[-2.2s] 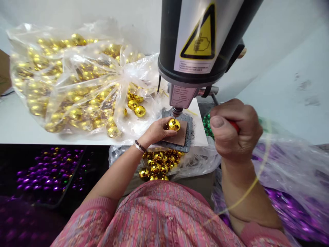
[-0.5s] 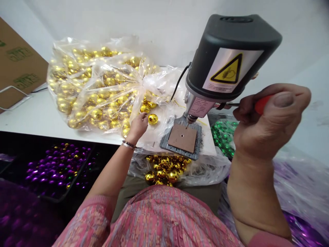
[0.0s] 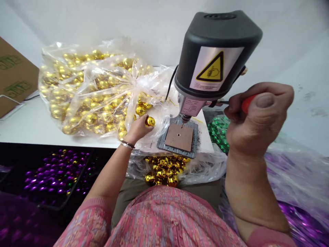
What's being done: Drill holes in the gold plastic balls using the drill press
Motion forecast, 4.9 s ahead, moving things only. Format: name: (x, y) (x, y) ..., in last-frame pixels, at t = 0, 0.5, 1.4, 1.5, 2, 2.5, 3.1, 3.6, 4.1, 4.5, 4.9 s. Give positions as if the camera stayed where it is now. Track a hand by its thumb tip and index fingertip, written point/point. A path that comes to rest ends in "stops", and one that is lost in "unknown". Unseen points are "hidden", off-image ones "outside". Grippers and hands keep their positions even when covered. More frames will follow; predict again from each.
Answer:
drill press lever with red knob: (248, 104) (257, 60) (259, 61) (260, 71) (238, 127) (233, 137) (252, 98) (254, 94) (253, 96) (252, 99) (258, 60)
gold plastic ball: (150, 122) (175, 130) (183, 131) (183, 131) (182, 131) (182, 131) (181, 134) (162, 157) hidden hidden hidden
gold plastic ball: (140, 110) (140, 110) (140, 110) (140, 110) (140, 110) (140, 110) (140, 110) (140, 110) (142, 108) (152, 114) (171, 132)
left hand: (153, 126)/(151, 119) (174, 130)/(175, 127) (183, 136)/(181, 124) (183, 137)/(182, 125) (183, 137)/(182, 125) (183, 137)/(183, 128) (181, 141)/(182, 127) (162, 146)/(163, 133) (144, 107)/(144, 109) (156, 117)/(154, 112) (173, 136)/(174, 128)
right hand: (262, 94)/(247, 97) (273, 30)/(259, 55) (274, 33)/(261, 61) (276, 50)/(262, 73) (229, 120)/(222, 125) (216, 129)/(216, 128) (277, 83)/(244, 97) (283, 70)/(241, 87) (278, 74)/(246, 89) (276, 82)/(249, 92) (280, 26)/(257, 59)

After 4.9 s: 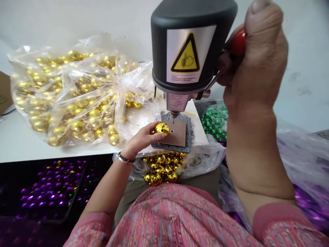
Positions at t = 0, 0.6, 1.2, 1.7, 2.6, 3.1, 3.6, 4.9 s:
drill press lever with red knob: (239, 43) (240, 40) (237, 80) (228, 122) (211, 128) (234, 78) (233, 82) (237, 58)
gold plastic ball: (162, 130) (169, 127) (173, 128) (174, 127) (174, 128) (170, 136) hidden hidden
left hand: (165, 134)/(165, 125) (173, 134)/(169, 121) (175, 135)/(173, 120) (175, 135)/(174, 121) (175, 135)/(175, 123) (172, 145)/(172, 128) (146, 139)/(147, 128) (158, 128)/(162, 120)
right hand: outside/(237, 42) outside/(237, 41) (244, 58)/(234, 76) (206, 118)/(205, 122) (199, 126)/(201, 129) (256, 34)/(236, 72) (258, 42)/(228, 73) (261, 12)/(236, 63)

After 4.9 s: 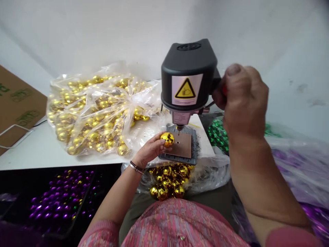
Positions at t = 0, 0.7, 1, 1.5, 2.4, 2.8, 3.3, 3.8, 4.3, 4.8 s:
drill press lever with red knob: (225, 88) (224, 75) (224, 75) (224, 75) (227, 75) (227, 89) (225, 135) (219, 141) (213, 145) (222, 109)
gold plastic ball: (167, 140) (171, 147) (169, 146) (171, 141) (178, 139) (179, 139) (179, 140) (179, 139) (179, 140) (174, 148)
left hand: (165, 139)/(168, 132) (176, 155)/(172, 138) (172, 147)/(169, 135) (173, 144)/(170, 134) (179, 146)/(180, 132) (180, 147)/(180, 133) (180, 147)/(181, 134) (180, 147)/(181, 136) (180, 147)/(181, 137) (176, 157)/(176, 143)
right hand: (234, 63)/(226, 90) (229, 49)/(222, 74) (228, 49)/(225, 73) (230, 46)/(226, 72) (246, 33)/(218, 71) (232, 64)/(233, 88) (207, 132)/(207, 131) (205, 137)/(205, 135) (202, 140)/(204, 139) (235, 88)/(221, 102)

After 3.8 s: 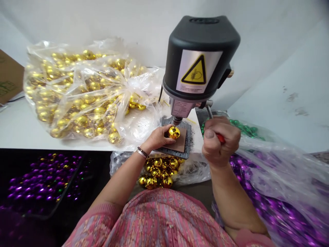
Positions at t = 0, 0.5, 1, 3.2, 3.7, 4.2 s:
drill press lever with red knob: (219, 138) (211, 141) (232, 102) hidden (223, 108) (226, 108)
gold plastic ball: (174, 132) (174, 133) (168, 141) hidden hidden hidden
gold plastic ball: hidden hidden hidden hidden (129, 130) (152, 137)
left hand: (174, 141)/(176, 129) (174, 141)/(176, 130) (169, 150)/(171, 136) (111, 133)/(113, 123) (130, 137)/(131, 125) (152, 141)/(153, 129)
right hand: (205, 132)/(205, 130) (200, 135)/(202, 134) (257, 76)/(231, 94) unknown

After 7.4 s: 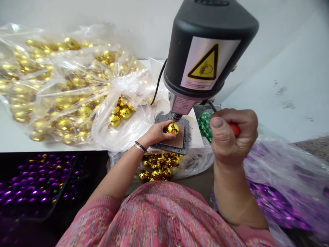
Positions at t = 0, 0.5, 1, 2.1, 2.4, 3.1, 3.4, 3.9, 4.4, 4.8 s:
drill press lever with red knob: (233, 130) (227, 135) (218, 139) (246, 88) (241, 95) (231, 97) (227, 96) (226, 95) (223, 94) (222, 93)
gold plastic ball: (115, 121) (115, 121) (115, 121) (117, 120) (118, 120) (161, 130) (165, 128) (170, 127) (167, 128) (167, 126)
left hand: (175, 136)/(175, 126) (175, 136)/(175, 127) (175, 137)/(174, 128) (117, 118)/(122, 114) (121, 124)/(118, 114) (164, 133)/(159, 122) (167, 132)/(163, 119) (171, 132)/(170, 123) (169, 133)/(168, 121) (168, 129)/(168, 123)
right hand: (211, 121)/(212, 124) (208, 125)/(211, 128) (204, 130)/(206, 135) (266, 64)/(230, 92) (267, 72)/(238, 85) (267, 73)/(240, 91) (270, 73)/(237, 89) (271, 71)/(241, 90) (258, 69)/(247, 92) (252, 63)/(253, 90)

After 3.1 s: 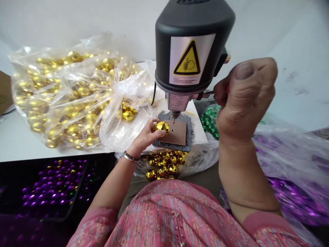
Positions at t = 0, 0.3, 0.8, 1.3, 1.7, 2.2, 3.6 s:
drill press lever with red knob: (229, 89) (226, 89) (225, 88) (221, 87) (221, 86) (221, 86) (228, 126)
gold plastic ball: (162, 128) (167, 127) (172, 125) (170, 127) (170, 124) (173, 127) (173, 127)
left hand: (165, 132)/(160, 121) (169, 130)/(165, 118) (173, 129)/(171, 121) (171, 131)/(169, 119) (170, 127)/(170, 121) (172, 133)/(173, 124) (176, 135)/(177, 123)
right hand: (248, 61)/(230, 82) (251, 61)/(227, 80) (251, 59)/(230, 81) (240, 58)/(236, 81) (235, 53)/(240, 79) (236, 53)/(242, 79) (203, 121)/(206, 123)

